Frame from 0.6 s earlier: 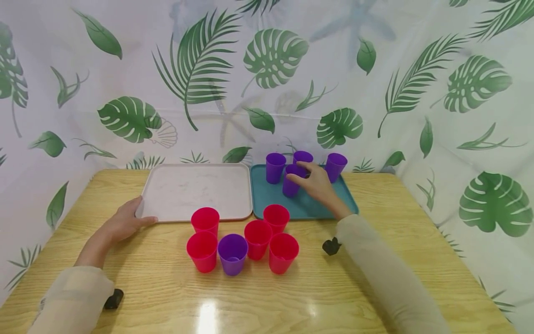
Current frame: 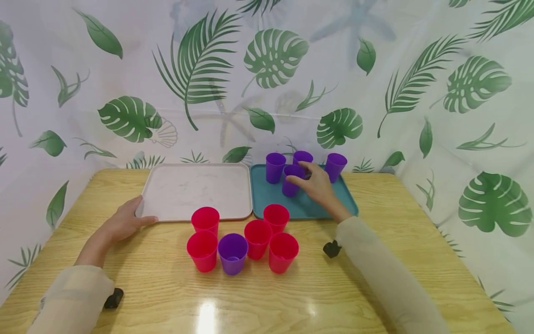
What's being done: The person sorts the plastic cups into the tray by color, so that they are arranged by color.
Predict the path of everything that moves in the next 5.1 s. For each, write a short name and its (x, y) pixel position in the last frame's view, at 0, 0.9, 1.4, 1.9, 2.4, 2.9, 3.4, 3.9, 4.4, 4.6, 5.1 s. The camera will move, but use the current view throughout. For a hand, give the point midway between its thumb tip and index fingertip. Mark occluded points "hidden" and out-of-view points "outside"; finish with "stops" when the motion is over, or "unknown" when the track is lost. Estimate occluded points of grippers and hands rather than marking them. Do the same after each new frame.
purple plastic cup: (233, 253) (233, 253) (233, 253) (233, 253) (233, 253) (233, 253) (233, 254) (234, 251) (236, 240) (241, 228) (263, 194)
right hand: (299, 169) (290, 185) (264, 209) (250, 227) (247, 236) (244, 241) (243, 243) (244, 241) (247, 229) (252, 217) (276, 183)

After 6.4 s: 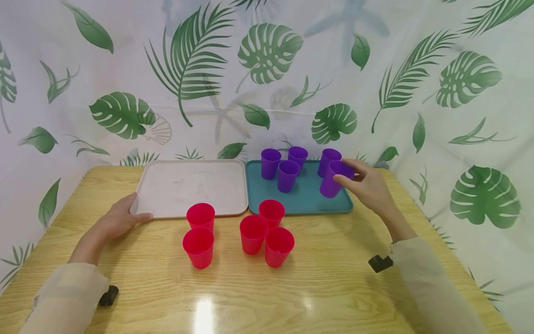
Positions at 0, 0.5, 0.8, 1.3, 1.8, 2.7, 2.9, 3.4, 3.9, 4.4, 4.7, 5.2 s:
purple plastic cup: (335, 179) (332, 181) (325, 177) (317, 174) stops
right hand: (340, 169) (336, 171) (330, 168) (322, 163) (320, 163) (319, 165) (321, 168) (342, 169) (353, 176) (351, 189) (348, 192) (344, 196)

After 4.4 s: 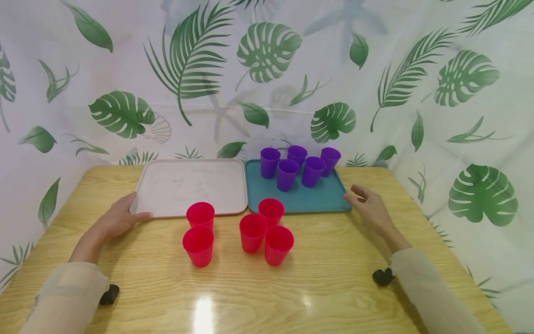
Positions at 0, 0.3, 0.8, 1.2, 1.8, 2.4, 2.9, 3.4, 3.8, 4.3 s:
left hand: (163, 199) (164, 199) (164, 198) (166, 198) (163, 200) (178, 188) (205, 204) (215, 209) stops

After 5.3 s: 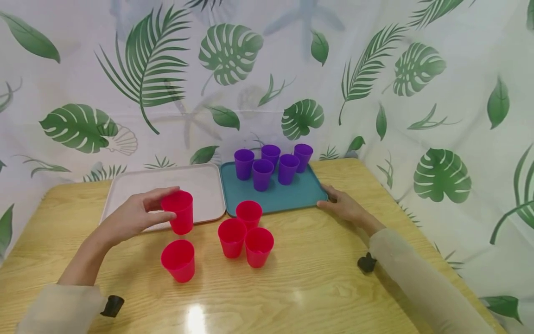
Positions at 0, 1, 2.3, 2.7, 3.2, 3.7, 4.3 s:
red plastic cup: (179, 212) (147, 179) (120, 181) stops
left hand: (194, 199) (162, 166) (134, 167) (135, 171) (132, 167) (127, 169) (158, 201)

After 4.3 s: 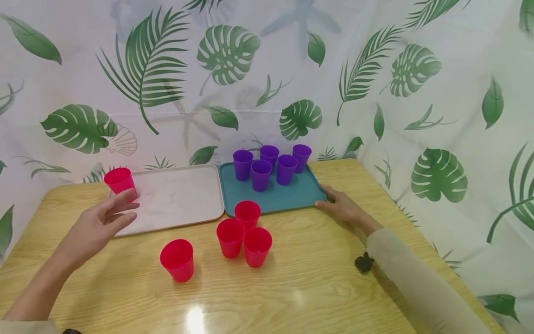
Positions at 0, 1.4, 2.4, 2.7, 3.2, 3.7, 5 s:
red plastic cup: (178, 261) (177, 259) (178, 263) (176, 257) (172, 239) (163, 213) (154, 172)
left hand: (156, 200) (192, 242) (196, 244) (194, 239) (190, 223) (180, 199) (169, 160)

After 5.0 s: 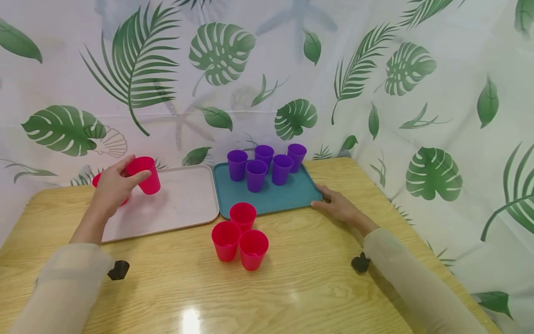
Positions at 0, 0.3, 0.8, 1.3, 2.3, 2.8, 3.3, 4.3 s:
left hand: (161, 162) (158, 161) (161, 165) (159, 167) (171, 167) (199, 193) (215, 212) (236, 227)

